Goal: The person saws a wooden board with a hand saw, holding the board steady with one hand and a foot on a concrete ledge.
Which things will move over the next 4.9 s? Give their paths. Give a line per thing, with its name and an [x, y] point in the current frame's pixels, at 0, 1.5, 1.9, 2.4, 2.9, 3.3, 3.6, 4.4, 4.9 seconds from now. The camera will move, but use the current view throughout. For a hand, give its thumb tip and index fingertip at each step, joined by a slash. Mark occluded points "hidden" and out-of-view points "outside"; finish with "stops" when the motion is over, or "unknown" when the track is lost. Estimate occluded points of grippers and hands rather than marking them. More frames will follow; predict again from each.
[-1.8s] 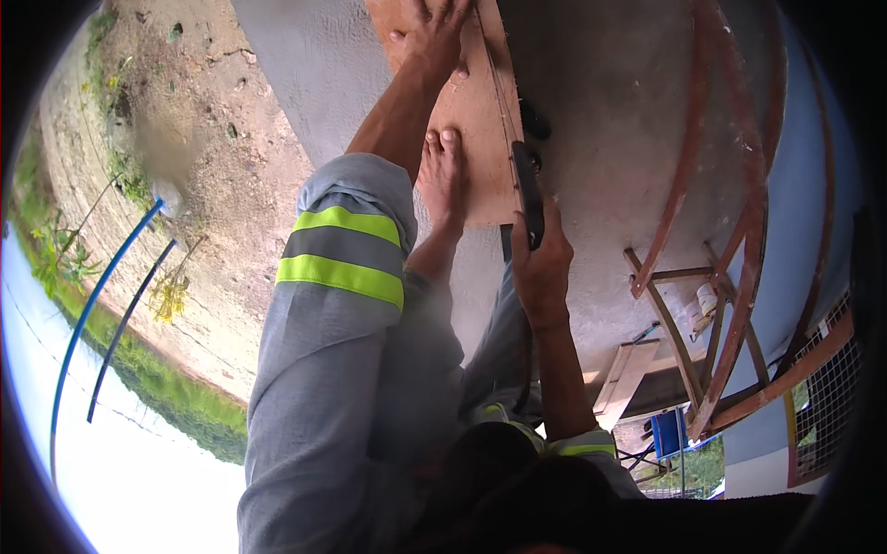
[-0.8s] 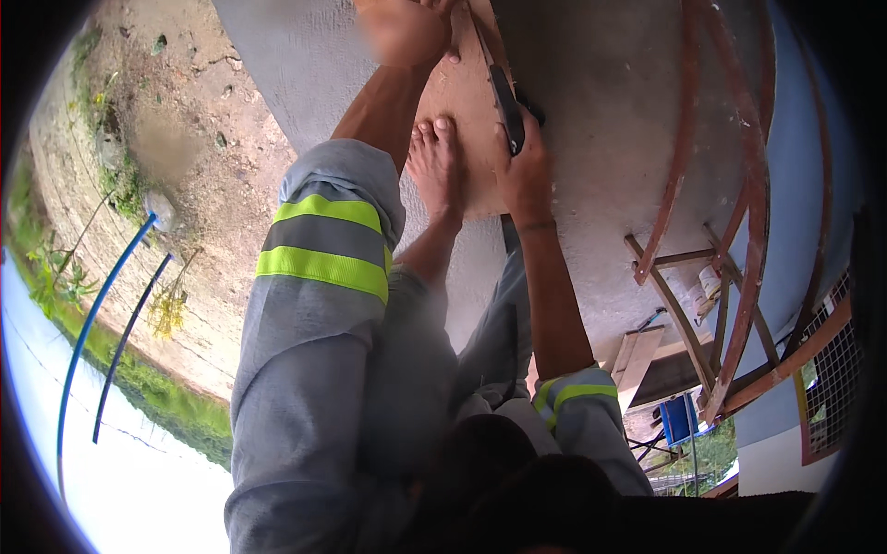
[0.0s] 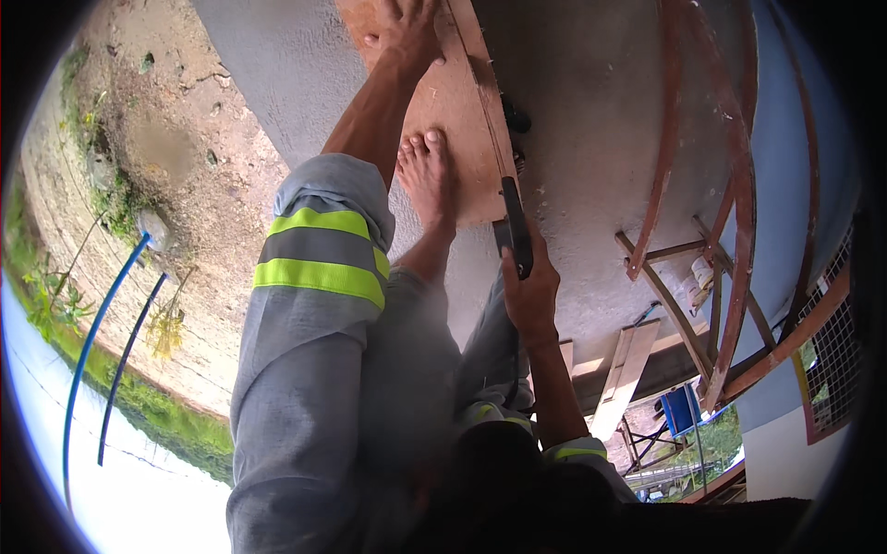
hand saw with black handle: [509, 186] [491, 162] [482, 80] [497, 95] [502, 98] [504, 152] [518, 250] [496, 102] [488, 97]
left hand: [442, 63]/outside [410, 52]/outside [419, 60]/outside [443, 44]/outside [440, 38]/outside [431, 40]/outside [423, 42]/outside [443, 43]/outside [475, 59]/[475, 42]
right hand: [506, 253]/[527, 219] [496, 225]/[514, 193] [479, 131]/[493, 110] [499, 147]/[514, 124] [504, 147]/[518, 127] [507, 218]/[525, 192] [516, 311]/[535, 279] [496, 144]/[514, 122] [491, 133]/[500, 117]

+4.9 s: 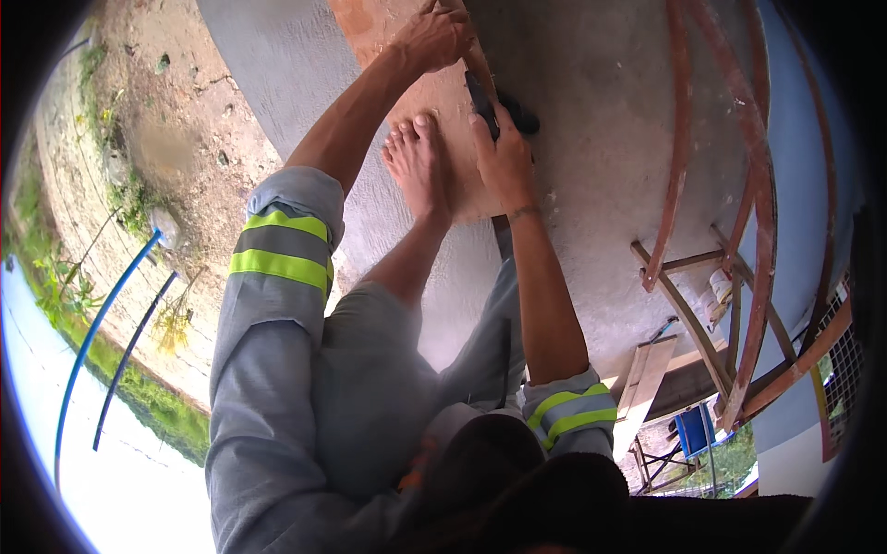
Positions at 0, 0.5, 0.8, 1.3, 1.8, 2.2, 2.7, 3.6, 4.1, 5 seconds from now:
hand saw with black handle: [473, 83] [516, 226] [512, 247] [520, 270] [526, 290] [504, 212] [517, 234] [488, 150] [532, 306] [505, 247]
left hand: [463, 51]/[463, 34] [466, 56]/[456, 45] [467, 55]/[463, 45] [464, 47]/[451, 25] [474, 51]/[458, 31] [469, 61]/[453, 41] [476, 122]/[454, 101] [485, 73]/[471, 53] [484, 99]/[469, 79] [490, 93]/[480, 72]
right hand: [476, 118]/[488, 106] [522, 291]/[533, 262] [514, 308]/[531, 281] [521, 321]/[533, 290] [526, 332]/[536, 307] [511, 264]/[521, 243] [520, 288]/[530, 265] [495, 190]/[507, 170] [525, 342]/[538, 312] [526, 289]/[533, 264]

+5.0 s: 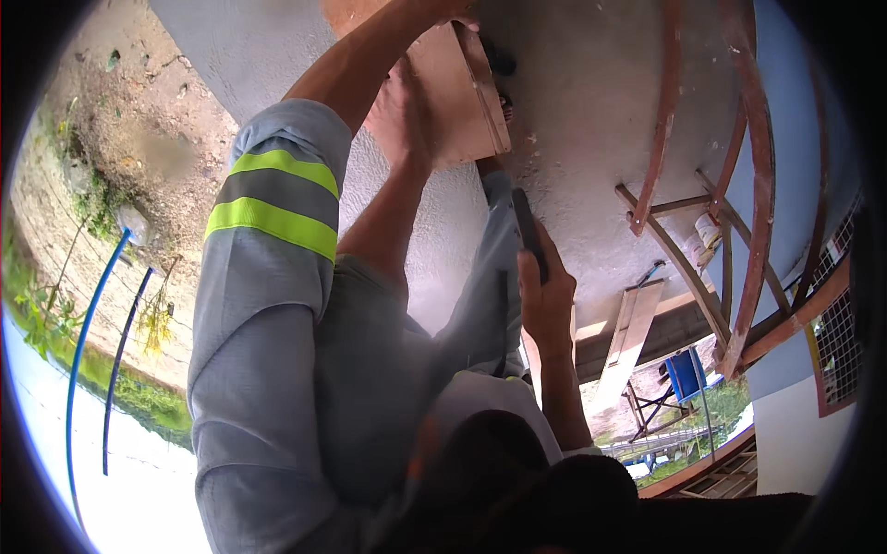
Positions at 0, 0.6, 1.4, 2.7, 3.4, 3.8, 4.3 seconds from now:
hand saw with black handle: [518, 195] [543, 258] [527, 203] [524, 135] [529, 210] [521, 134] [533, 239]
left hand: [499, 37]/[488, 16] [497, 38]/[485, 16] [484, 26]/[474, 6] [505, 37]/[494, 13] [493, 36]/[486, 13] [506, 44]/[493, 22] [494, 60]/[476, 42]
right hand: [542, 242]/[547, 216] [546, 318]/[555, 284] [528, 268]/[543, 237] [529, 176]/[535, 159] [533, 262]/[543, 241] [523, 165]/[532, 151] [538, 298]/[549, 265]

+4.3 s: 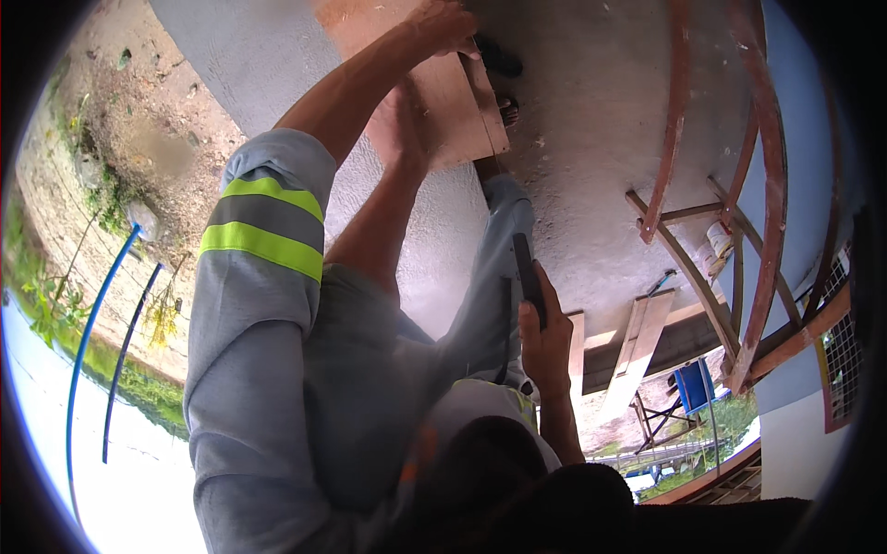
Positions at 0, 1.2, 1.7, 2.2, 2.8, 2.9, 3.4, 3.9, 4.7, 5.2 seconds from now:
hand saw with black handle: [518, 237] [523, 249] [543, 300] [533, 287] [515, 212] [503, 137] [498, 117] [509, 183] [519, 224] [524, 280]
left hand: [472, 54]/[453, 37] [468, 57]/[453, 39] [467, 52]/[448, 34] [465, 57]/[448, 41] [476, 58]/[462, 39] [485, 55]/[470, 37] [486, 53]/[469, 36] [475, 57]/[461, 36] [480, 78]/[465, 61] [486, 82]/[469, 64]
right hand: [526, 299]/[537, 264] [524, 329]/[543, 287] [538, 358]/[554, 320] [530, 345]/[545, 306] [519, 274]/[532, 242] [503, 190]/[518, 166] [503, 174]/[517, 147] [507, 236]/[525, 207] [523, 279]/[537, 248] [521, 343]/[540, 306]

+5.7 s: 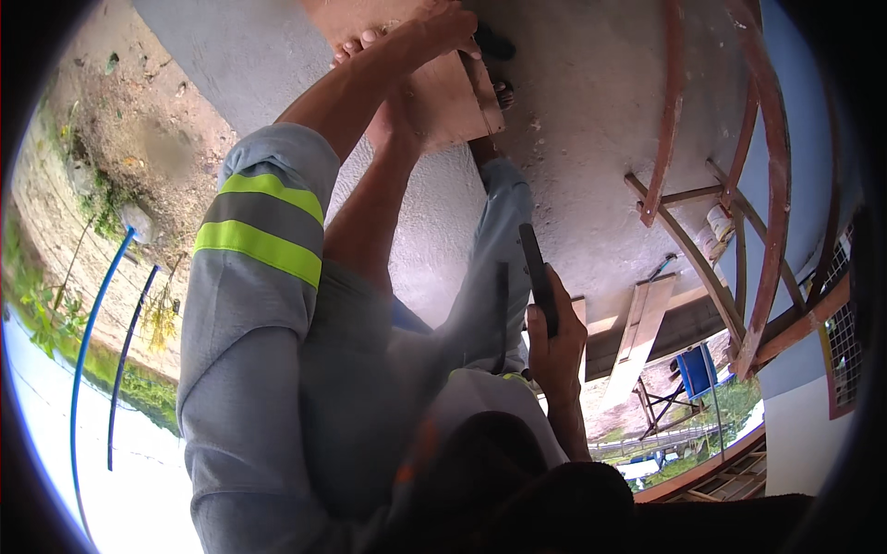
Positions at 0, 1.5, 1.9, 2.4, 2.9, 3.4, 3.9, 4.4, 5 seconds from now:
hand saw with black handle: [525, 229] [535, 292] [532, 263] [485, 141] [516, 198] [507, 161] [497, 151] [498, 152] [499, 174]
left hand: [474, 58]/[446, 42] [468, 60]/[454, 48] [464, 47]/[447, 33] [477, 52]/[455, 34] [490, 82]/[468, 66] [486, 74]/[465, 60] [454, 75]/[461, 51] [465, 73]/[473, 54] [457, 64]/[461, 47]
right hand: [527, 302]/[549, 259] [538, 341]/[548, 302] [539, 332]/[552, 290] [483, 217]/[506, 177] [524, 274]/[539, 235] [512, 219]/[526, 189] [499, 212]/[516, 180] [503, 216]/[523, 182] [507, 240]/[526, 204]

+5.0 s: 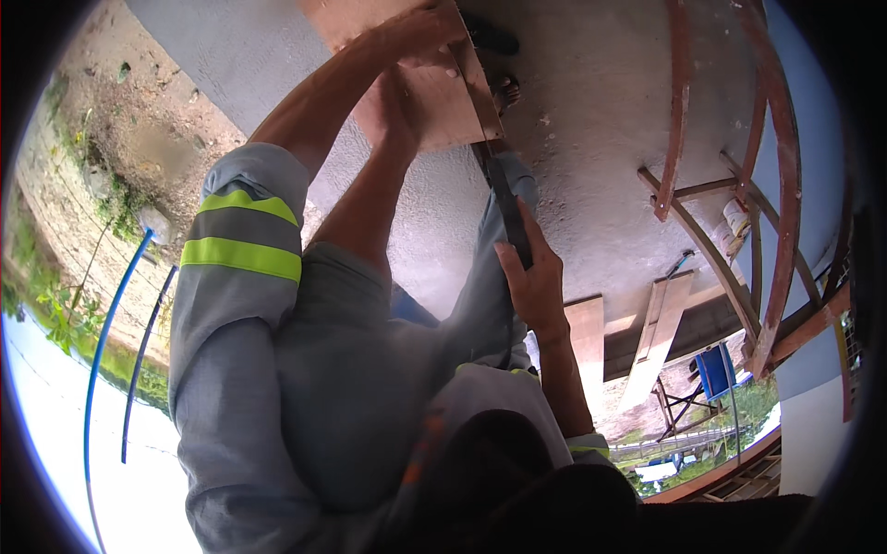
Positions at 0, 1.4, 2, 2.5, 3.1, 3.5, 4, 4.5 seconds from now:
hand saw with black handle: [495, 166] [526, 261] [519, 255] [496, 174] [518, 227] [484, 132] [501, 182] [504, 188]
left hand: [453, 59]/[457, 42] [435, 66]/[441, 41] [437, 66]/[442, 42] [436, 66]/[443, 41] [431, 61]/[436, 40] [442, 61]/[449, 40] [483, 66]/[494, 42] [475, 104]/[472, 94]
right hand: [504, 232]/[524, 195] [533, 327]/[547, 290] [528, 326]/[544, 283] [497, 237]/[514, 198] [529, 291]/[544, 251] [495, 188]/[505, 159] [511, 241]/[525, 203] [513, 252]/[528, 215]

